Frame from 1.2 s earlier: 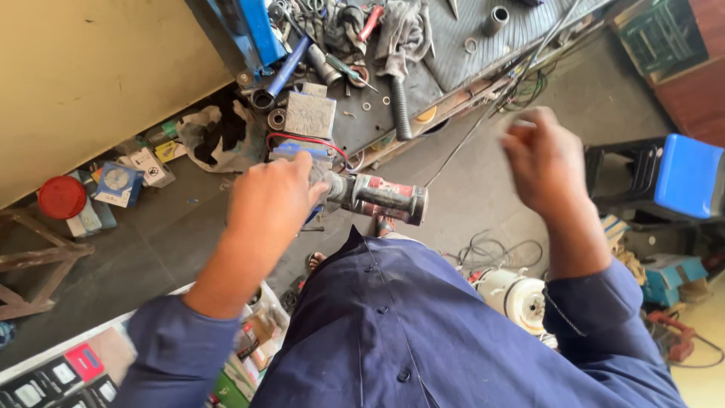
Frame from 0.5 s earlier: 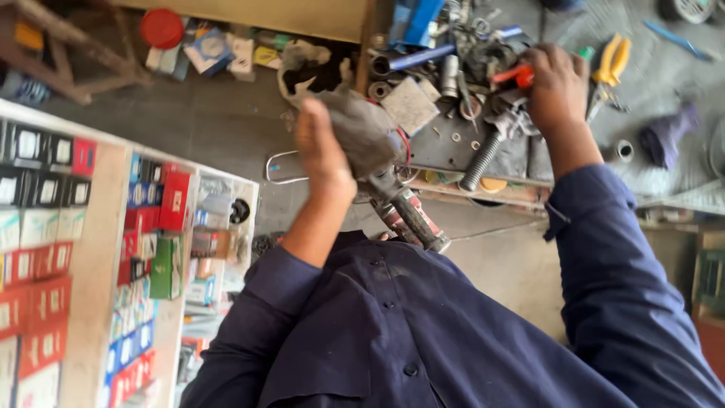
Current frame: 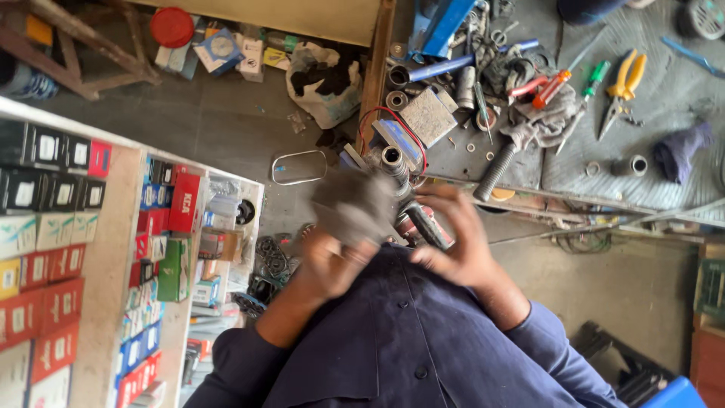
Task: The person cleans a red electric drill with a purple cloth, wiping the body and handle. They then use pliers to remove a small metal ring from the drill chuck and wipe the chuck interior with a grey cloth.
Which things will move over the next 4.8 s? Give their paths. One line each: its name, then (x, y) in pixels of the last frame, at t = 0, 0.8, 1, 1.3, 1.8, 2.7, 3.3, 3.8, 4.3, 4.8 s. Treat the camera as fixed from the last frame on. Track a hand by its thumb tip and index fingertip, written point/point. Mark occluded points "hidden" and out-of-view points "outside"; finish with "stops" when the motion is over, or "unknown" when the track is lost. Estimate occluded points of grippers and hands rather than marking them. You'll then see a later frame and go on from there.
grey cloth: (353, 204) (371, 151) (376, 143) (372, 172) (376, 144) (599, 338) outside (713, 231) outside outside
small metal ring clip: hidden (704, 108) (704, 108) (704, 108) (704, 108) (704, 108) (704, 108) (704, 108) (704, 108) outside
left hand: (355, 241)/(354, 232) (351, 176)/(358, 143) (313, 127)/(306, 105) (301, 129)/(289, 110) (324, 164)/(323, 154) (592, 314)/(601, 302) (720, 294)/(722, 286) outside outside outside
right hand: (419, 238)/(433, 202) (355, 166)/(403, 143) (373, 148)/(390, 142) (379, 180)/(379, 161) (374, 151)/(390, 140) (586, 353)/(619, 361) outside outside outside outside

